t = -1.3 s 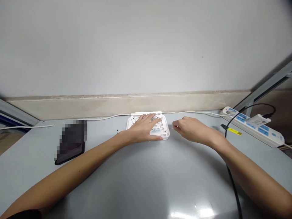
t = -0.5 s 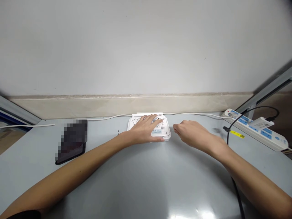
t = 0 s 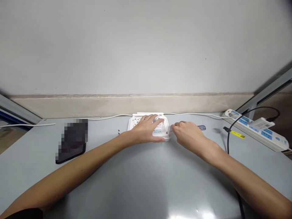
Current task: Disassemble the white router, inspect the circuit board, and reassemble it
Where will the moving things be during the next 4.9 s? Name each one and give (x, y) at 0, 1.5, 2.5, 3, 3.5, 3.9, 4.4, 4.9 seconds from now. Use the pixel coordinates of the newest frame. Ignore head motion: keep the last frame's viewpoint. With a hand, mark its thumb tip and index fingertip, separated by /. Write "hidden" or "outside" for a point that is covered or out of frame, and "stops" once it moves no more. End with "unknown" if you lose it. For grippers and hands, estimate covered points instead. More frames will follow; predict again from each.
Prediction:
white perforated router cover: (149, 127) (149, 127) (149, 127) (149, 129) (149, 129) (150, 127) (151, 126) (151, 121)
blue-handled screwdriver: (198, 127) (199, 129) (178, 135) (174, 141) stops
left hand: (166, 141)/(165, 121) (166, 142)/(166, 122) (166, 143)/(166, 119) (165, 144)/(167, 120) (165, 144)/(168, 119) (165, 142)/(168, 116) (157, 143)/(163, 116) (146, 135)/(155, 114)
right hand: (184, 132)/(179, 136) (179, 133)/(178, 136) (173, 120)/(173, 120) (174, 120)/(172, 119) (173, 123)/(171, 126) (168, 122)/(174, 131) (165, 123)/(169, 127) (176, 120)/(168, 114)

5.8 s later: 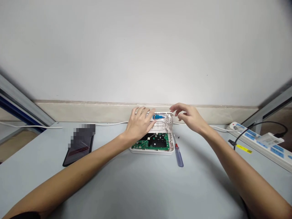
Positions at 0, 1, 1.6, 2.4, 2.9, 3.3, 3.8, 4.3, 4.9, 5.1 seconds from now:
white perforated router cover: (152, 122) (153, 122) (153, 122) (152, 122) (152, 121) (152, 122) (150, 121) (152, 121) (154, 112) (154, 113)
blue fiber connector with thin cable: (161, 117) (160, 116) (160, 117) (159, 117) (159, 117) (158, 117) (157, 116) (154, 147) stops
left hand: (155, 120)/(157, 111) (156, 125)/(154, 111) (156, 124)/(154, 111) (156, 124)/(153, 112) (156, 124)/(154, 112) (156, 124)/(154, 112) (155, 123)/(154, 112) (155, 124)/(154, 112) (152, 122)/(156, 114) (160, 143)/(165, 134)
right hand: (178, 117)/(170, 113) (162, 117)/(160, 116) (162, 117)/(162, 118) (162, 119)/(161, 119) (163, 118)/(161, 119) (163, 117)/(160, 118) (164, 119)/(161, 119) (165, 128)/(163, 120) (170, 110)/(170, 108) (169, 110)/(168, 107)

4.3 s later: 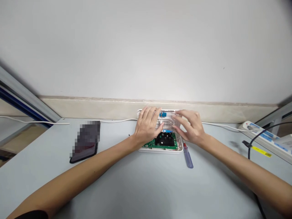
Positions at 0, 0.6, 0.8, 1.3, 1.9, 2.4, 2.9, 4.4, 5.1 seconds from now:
white perforated router cover: (159, 119) (162, 109) (161, 110) (159, 114) stops
blue fiber connector with thin cable: (167, 131) (167, 131) (167, 131) (167, 131) (167, 131) (167, 131) (167, 131) (163, 139) (162, 140)
left hand: (163, 123)/(161, 109) (160, 120)/(165, 111) (168, 142)/(173, 133) (172, 157)/(177, 140) (168, 164)/(175, 139) (167, 162)/(175, 135) (161, 132)/(164, 128) (157, 139)/(156, 141) (158, 138)/(155, 141)
right hand: (174, 126)/(173, 118) (179, 108)/(179, 105) (178, 107)/(177, 105) (176, 112)/(174, 109) (176, 112)/(174, 109) (178, 112)/(178, 110) (178, 139)/(175, 140) (170, 141)/(171, 144) (172, 135)/(173, 137)

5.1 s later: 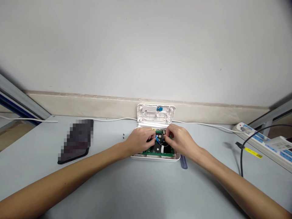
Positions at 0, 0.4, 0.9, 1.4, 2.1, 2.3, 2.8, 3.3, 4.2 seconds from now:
left hand: (153, 139)/(150, 141) (153, 139)/(150, 141) (152, 136)/(149, 140) (151, 135)/(148, 139) (150, 134)/(147, 138) (150, 134)/(146, 138) (150, 134)/(146, 138) (149, 135)/(147, 138) (153, 143)/(155, 131)
right hand: (167, 135)/(169, 138) (165, 140)/(170, 139) (173, 136)/(174, 138) (177, 134)/(178, 136) (171, 134)/(175, 137) (166, 134)/(170, 137) (162, 136)/(162, 138) (156, 155)/(157, 136) (159, 155)/(153, 133)

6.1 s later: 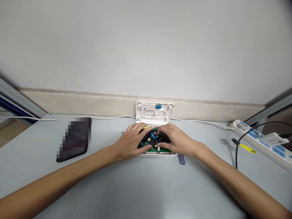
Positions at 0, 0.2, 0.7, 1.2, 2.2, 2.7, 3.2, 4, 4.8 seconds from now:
left hand: (151, 146)/(155, 130) (150, 146)/(154, 131) (150, 146)/(154, 131) (146, 134)/(142, 137) (150, 138)/(153, 131) (150, 140)/(153, 131) (151, 139)/(153, 131) (145, 158)/(150, 129) (144, 158)/(151, 129)
right hand: (158, 145)/(157, 136) (160, 137)/(162, 139) (160, 136)/(162, 139) (162, 135)/(161, 137) (157, 152)/(151, 133) (163, 150)/(153, 133) (159, 149)/(150, 133) (158, 150)/(151, 134) (158, 149)/(157, 138)

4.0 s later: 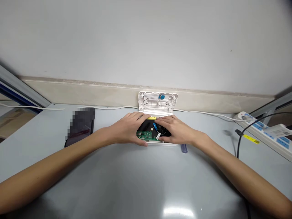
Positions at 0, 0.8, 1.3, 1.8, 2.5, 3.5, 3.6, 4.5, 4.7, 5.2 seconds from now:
green circuit board: (155, 130) (155, 129) (155, 131) (155, 132) (156, 129) (163, 113) (161, 118) (155, 129) stops
left hand: (147, 145)/(153, 119) (147, 146)/(154, 119) (147, 148)/(153, 119) (147, 146)/(154, 119) (148, 145)/(153, 115) (139, 123)/(136, 123) (137, 121)/(138, 120) (143, 145)/(151, 114) stops
right hand: (160, 139)/(153, 124) (160, 138)/(160, 128) (160, 139)/(161, 130) (161, 138)/(164, 129) (163, 137)/(168, 126) (175, 123)/(179, 115) (172, 128)/(177, 118) (162, 137)/(167, 128) stops

